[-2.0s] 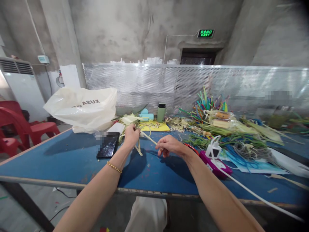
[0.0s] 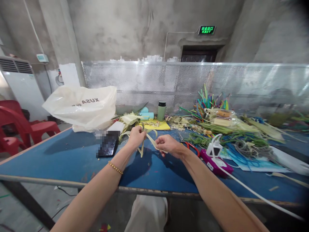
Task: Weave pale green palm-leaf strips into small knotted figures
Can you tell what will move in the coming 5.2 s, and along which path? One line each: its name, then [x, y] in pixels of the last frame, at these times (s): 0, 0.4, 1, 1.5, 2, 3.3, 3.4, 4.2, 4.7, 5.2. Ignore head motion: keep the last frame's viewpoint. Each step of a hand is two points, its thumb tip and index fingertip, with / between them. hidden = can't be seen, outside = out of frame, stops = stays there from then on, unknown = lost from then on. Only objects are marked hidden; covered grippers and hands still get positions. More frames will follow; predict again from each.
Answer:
pale green woven palm-leaf strips: [146, 134] [144, 134] [150, 136] [154, 137] stops
left hand: [146, 132]/[143, 134] [143, 132]/[141, 133] [153, 134]/[147, 138] [155, 135]/[152, 138] [156, 135]/[154, 137] [159, 138]/[154, 138] [159, 137]/[154, 139] [160, 137]/[154, 138] [160, 138]/[154, 140] [161, 140]/[157, 142]
right hand: [156, 148]/[156, 147] [155, 143]/[155, 141] [160, 130]/[158, 137] [158, 132]/[156, 137] [157, 133]/[158, 138] [158, 135]/[160, 139] [158, 135]/[160, 139] [158, 136]/[160, 140] [158, 137]/[160, 140] [155, 134]/[157, 136]

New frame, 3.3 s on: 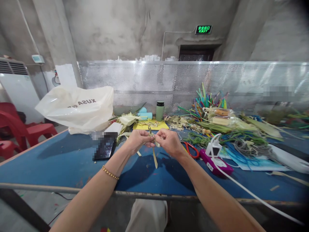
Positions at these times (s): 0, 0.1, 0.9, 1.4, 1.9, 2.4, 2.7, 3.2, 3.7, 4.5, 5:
pale green woven palm-leaf strips: [154, 138] [154, 138] [153, 138] [153, 139] [153, 140] [153, 136] [153, 137] [155, 142] stops
left hand: [158, 139]/[152, 139] [157, 138]/[152, 139] [158, 138]/[152, 139] [158, 139]/[152, 141] [159, 140]/[155, 143] [155, 134]/[152, 138] [155, 138]/[152, 141] [157, 143]/[153, 146] [159, 144]/[153, 148] [159, 146]/[155, 148] [159, 139]/[151, 146]
right hand: [156, 136]/[158, 140] [156, 136]/[158, 140] [157, 137]/[158, 141] [156, 137]/[158, 141] [153, 135]/[155, 137] [157, 135]/[156, 132] [155, 137]/[155, 133] [154, 136]/[156, 139] [155, 132]/[158, 135] stops

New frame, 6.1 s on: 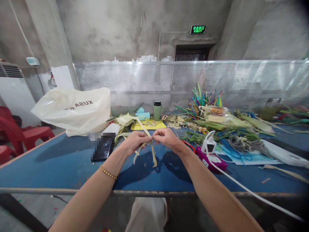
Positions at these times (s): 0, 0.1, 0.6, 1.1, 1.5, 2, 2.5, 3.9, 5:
left hand: [154, 138]/[148, 142] [153, 139]/[148, 143] [151, 135]/[148, 138] [152, 135]/[149, 138] [154, 142]/[151, 143] [151, 135]/[149, 138] [151, 134]/[148, 137] [152, 132]/[151, 138] [153, 133]/[152, 136]
right hand: [154, 138]/[153, 140] [155, 138]/[154, 139] [160, 127]/[160, 126] [153, 132]/[153, 135] [155, 134]/[157, 138] [151, 137]/[152, 142] [152, 137]/[153, 138] [152, 130]/[158, 133] unknown

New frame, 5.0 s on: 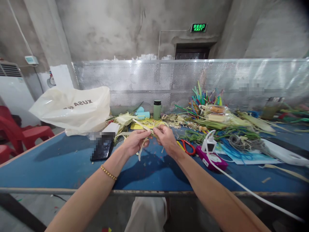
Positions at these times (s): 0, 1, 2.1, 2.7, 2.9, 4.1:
pale green woven palm-leaf strips: [152, 132] [146, 132] [144, 133] [150, 131] [152, 133] [151, 136]
left hand: [153, 132]/[152, 135] [148, 129]/[145, 131] [148, 128]/[145, 132] [154, 136]/[149, 139] [154, 134]/[150, 139] [155, 138]/[149, 143]

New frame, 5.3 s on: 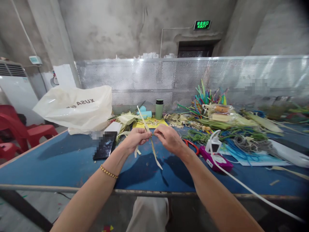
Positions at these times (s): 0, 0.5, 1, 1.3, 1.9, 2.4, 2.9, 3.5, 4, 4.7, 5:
pale green woven palm-leaf strips: [151, 135] [151, 131] [150, 131] [150, 130] [149, 130] [147, 130] [151, 130] [152, 130] [153, 130] [154, 131] [156, 131]
left hand: [154, 133]/[149, 138] [152, 131]/[150, 133] [151, 129]/[150, 130] [152, 131]/[151, 132] [151, 128]/[150, 130] [149, 126]/[147, 131] [151, 128]/[150, 134] [156, 132]/[154, 137] [155, 131]/[152, 135] [157, 132]/[155, 136] [158, 134]/[155, 139]
right hand: [156, 134]/[156, 136] [161, 127]/[159, 128] [150, 134]/[153, 141] [152, 135]/[154, 141] [153, 135]/[154, 141] [151, 136]/[152, 141] [156, 128]/[155, 132] [155, 132]/[155, 135] [157, 131]/[156, 134] [156, 127]/[160, 135] [157, 128]/[158, 132]

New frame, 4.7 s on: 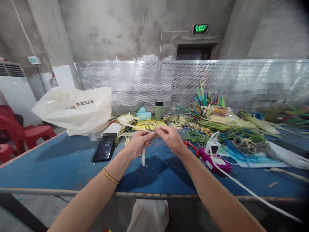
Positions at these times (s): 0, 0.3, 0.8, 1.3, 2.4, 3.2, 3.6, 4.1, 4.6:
left hand: [156, 134]/[155, 138] [158, 136]/[155, 140] [156, 133]/[155, 138] [158, 143]/[156, 146] [155, 137]/[153, 139] [152, 129]/[151, 132] [151, 130]/[149, 132] [150, 129]/[148, 131] [153, 130]/[152, 131]
right hand: [156, 129]/[160, 137] [156, 130]/[157, 134] [158, 128]/[160, 135] [154, 134]/[155, 137] [161, 125]/[160, 129] [154, 134]/[154, 138] [153, 134]/[154, 138] [152, 135]/[154, 138] [156, 126]/[157, 134]

